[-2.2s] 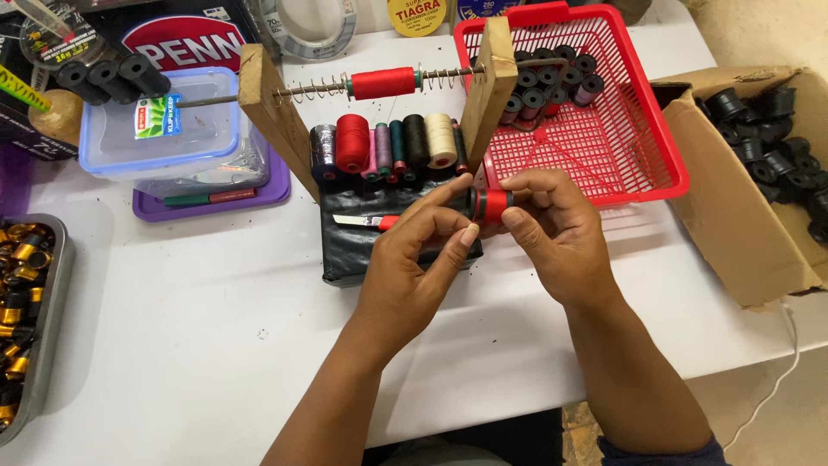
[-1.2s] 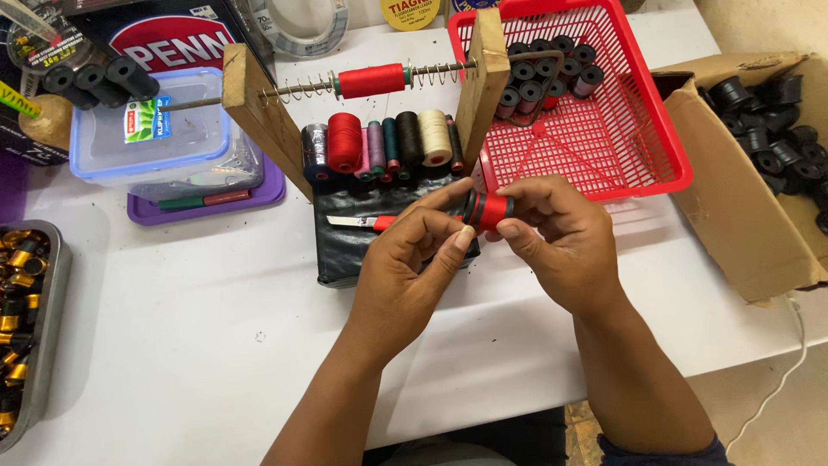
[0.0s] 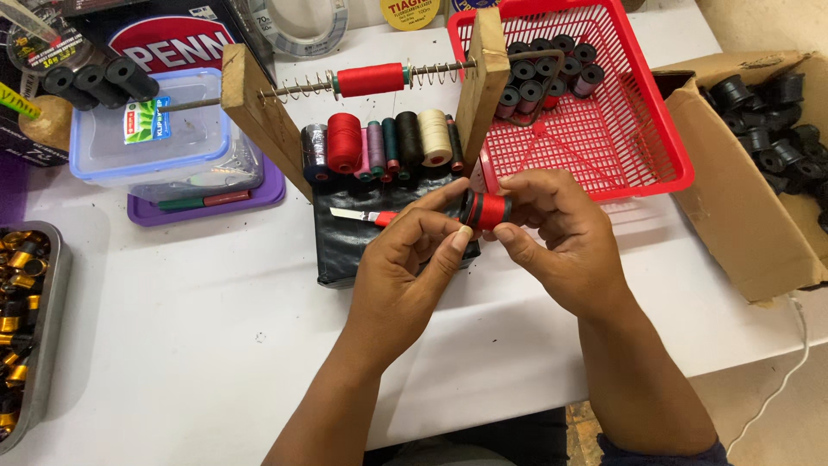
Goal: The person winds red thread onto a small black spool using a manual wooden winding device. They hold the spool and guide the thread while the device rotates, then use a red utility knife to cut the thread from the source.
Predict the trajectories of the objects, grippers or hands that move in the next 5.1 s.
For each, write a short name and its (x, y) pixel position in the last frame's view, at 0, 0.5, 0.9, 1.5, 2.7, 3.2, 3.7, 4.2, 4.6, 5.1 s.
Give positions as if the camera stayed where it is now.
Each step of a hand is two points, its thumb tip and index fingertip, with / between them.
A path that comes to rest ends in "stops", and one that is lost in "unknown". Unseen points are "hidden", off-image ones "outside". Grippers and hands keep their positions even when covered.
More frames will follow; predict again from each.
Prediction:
small black spool wound with red thread: (486, 211) (473, 209) (393, 183) (400, 197) (409, 221) (409, 223) (457, 220) (484, 219) (501, 201) (501, 205)
red utility knife: (389, 219) (389, 219) (414, 226) (471, 204) (539, 172) (507, 184) (511, 176) stops
left hand: (465, 235)/(472, 232) (458, 235)/(464, 234) (371, 205)/(380, 218) (373, 218)/(380, 233) (372, 242)/(377, 248) (376, 245)/(378, 254) (437, 250)/(443, 253) (463, 247)/(467, 251) (457, 242)/(457, 246) (460, 243)/(466, 239)
right hand: (498, 232)/(504, 186) (504, 236)/(508, 179) (438, 246)/(429, 220) (510, 226)/(489, 192) (558, 213)/(550, 183) (517, 213)/(514, 199) (501, 255)/(525, 189) (483, 243)/(498, 209) (499, 231)/(514, 185) (512, 226)/(512, 190)

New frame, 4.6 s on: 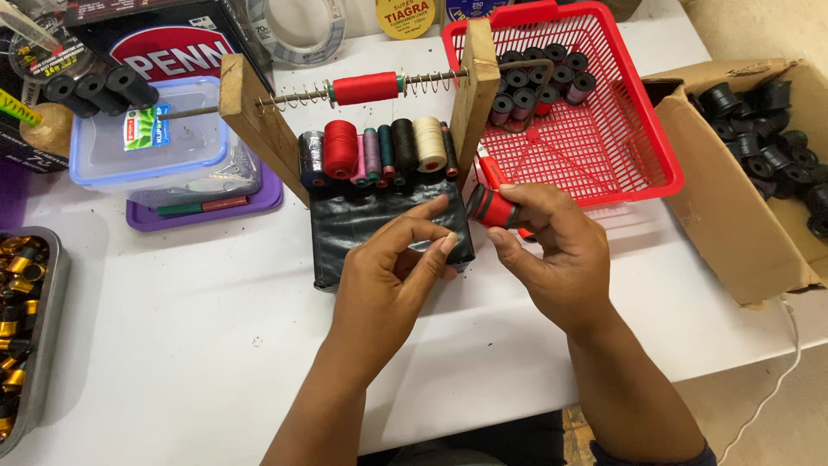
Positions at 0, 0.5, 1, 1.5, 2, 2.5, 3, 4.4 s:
small black spool wound with red thread: (493, 207) (493, 211) (499, 218) (500, 222) (499, 224) (498, 228) (494, 257) (488, 204)
left hand: (450, 246)/(450, 251) (454, 248)/(459, 244) (453, 247)/(460, 240) (454, 241)/(458, 232) (455, 241)/(458, 231) (453, 240)/(460, 232) (449, 241)/(455, 230) (432, 259)/(438, 256)
right hand: (492, 236)/(506, 191) (504, 231)/(504, 196) (514, 233)/(505, 201) (508, 233)/(497, 202) (511, 231)/(497, 204) (517, 229)/(506, 208) (520, 254)/(502, 234) (489, 228)/(502, 194)

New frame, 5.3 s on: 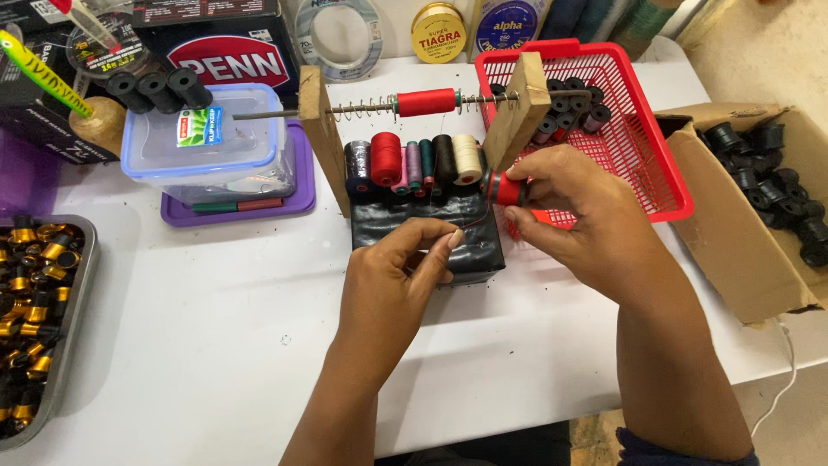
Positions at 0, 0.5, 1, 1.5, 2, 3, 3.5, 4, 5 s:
small black spool wound with red thread: (506, 189) (496, 167) (498, 155) (492, 173) (485, 197) (467, 272) (464, 234) (481, 208) (486, 200)
left hand: (453, 241)/(457, 243) (439, 234)/(444, 229) (449, 230)/(453, 232) (447, 228)/(453, 229) (444, 229)/(450, 224) (403, 223)/(397, 199) (419, 247)/(418, 243) (428, 250)/(430, 251) (435, 254)/(437, 254)
right hand: (509, 217)/(513, 180) (500, 196)/(484, 146) (507, 182)/(504, 131) (513, 187)/(499, 152) (509, 207)/(489, 177) (481, 294)/(481, 269) (476, 263)/(478, 234) (489, 239)/(481, 203) (489, 226)/(477, 198)

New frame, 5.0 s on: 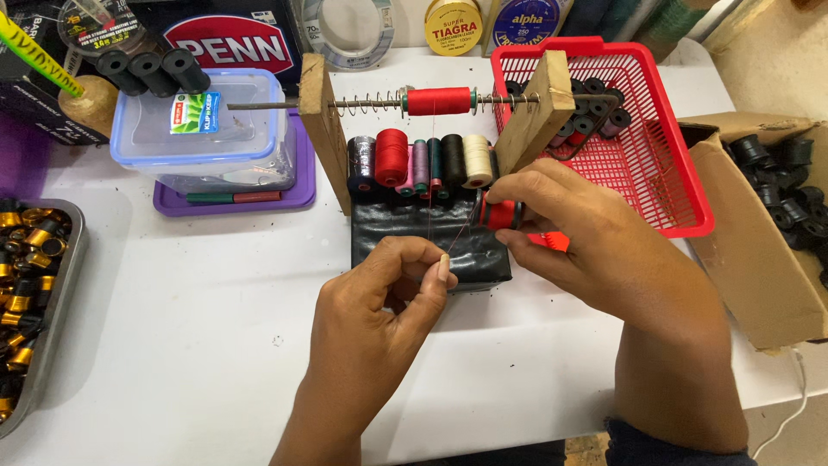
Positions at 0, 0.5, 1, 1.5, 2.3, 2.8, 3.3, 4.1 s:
small black spool wound with red thread: (499, 212) (505, 202) (505, 182) (482, 189) (484, 193) (503, 164) (504, 165) (492, 263)
left hand: (442, 272)/(443, 270) (450, 271)/(448, 271) (459, 272)/(457, 240) (458, 275)/(457, 199) (458, 278)/(456, 199) (452, 264)/(439, 193) (450, 257)/(457, 249) (423, 239)/(436, 225)
right hand: (501, 241)/(490, 210) (506, 232)/(497, 187) (510, 210)/(504, 166) (488, 207)/(461, 164) (467, 219)/(466, 175) (511, 190)/(502, 131) (520, 182)/(524, 147) (527, 271)/(496, 240)

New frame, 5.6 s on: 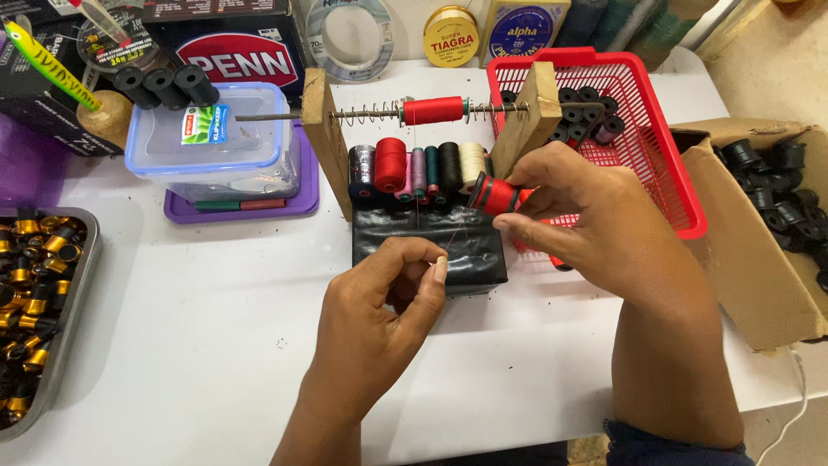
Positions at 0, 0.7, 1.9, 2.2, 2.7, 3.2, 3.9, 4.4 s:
small black spool wound with red thread: (495, 195) (488, 203) (444, 231) (446, 235) (460, 208) (468, 202) stops
left hand: (440, 271)/(444, 267) (452, 259)/(450, 263) (438, 249)/(434, 221) (441, 251)/(440, 222) (449, 255)/(435, 213) (450, 260)/(444, 211) stops
right hand: (501, 229)/(515, 193) (503, 214)/(512, 197) (447, 276)/(450, 206) (446, 257)/(448, 218) (458, 233)/(464, 190) (465, 220)/(455, 184) (451, 224)/(455, 189) (459, 221)/(459, 189)

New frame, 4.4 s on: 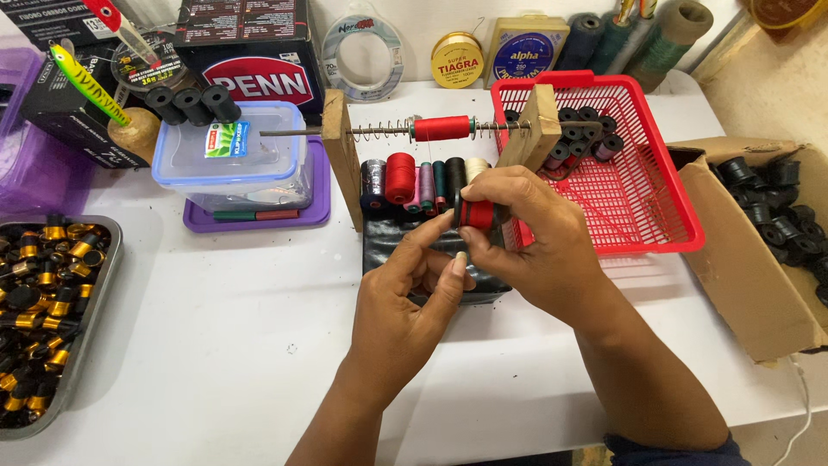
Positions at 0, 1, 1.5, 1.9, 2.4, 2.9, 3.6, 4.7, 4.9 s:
small black spool wound with red thread: (476, 212) (489, 218) (489, 218) (488, 217) (486, 220) (489, 227) (491, 212) (494, 221) (496, 219)
left hand: (462, 268)/(455, 217) (470, 282)/(473, 221) (469, 284)/(473, 221) (465, 284)/(467, 223) (462, 285)/(464, 219) (468, 288)/(470, 222) (478, 290)/(473, 214) (479, 299)/(469, 219) (484, 299)/(473, 219)
right hand: (467, 228)/(468, 198) (486, 239)/(475, 198) (493, 246)/(479, 205) (485, 237)/(479, 192) (478, 240)/(469, 190) (479, 239)/(476, 208) (491, 242)/(473, 178) (489, 241)/(484, 207) (502, 238)/(491, 207)

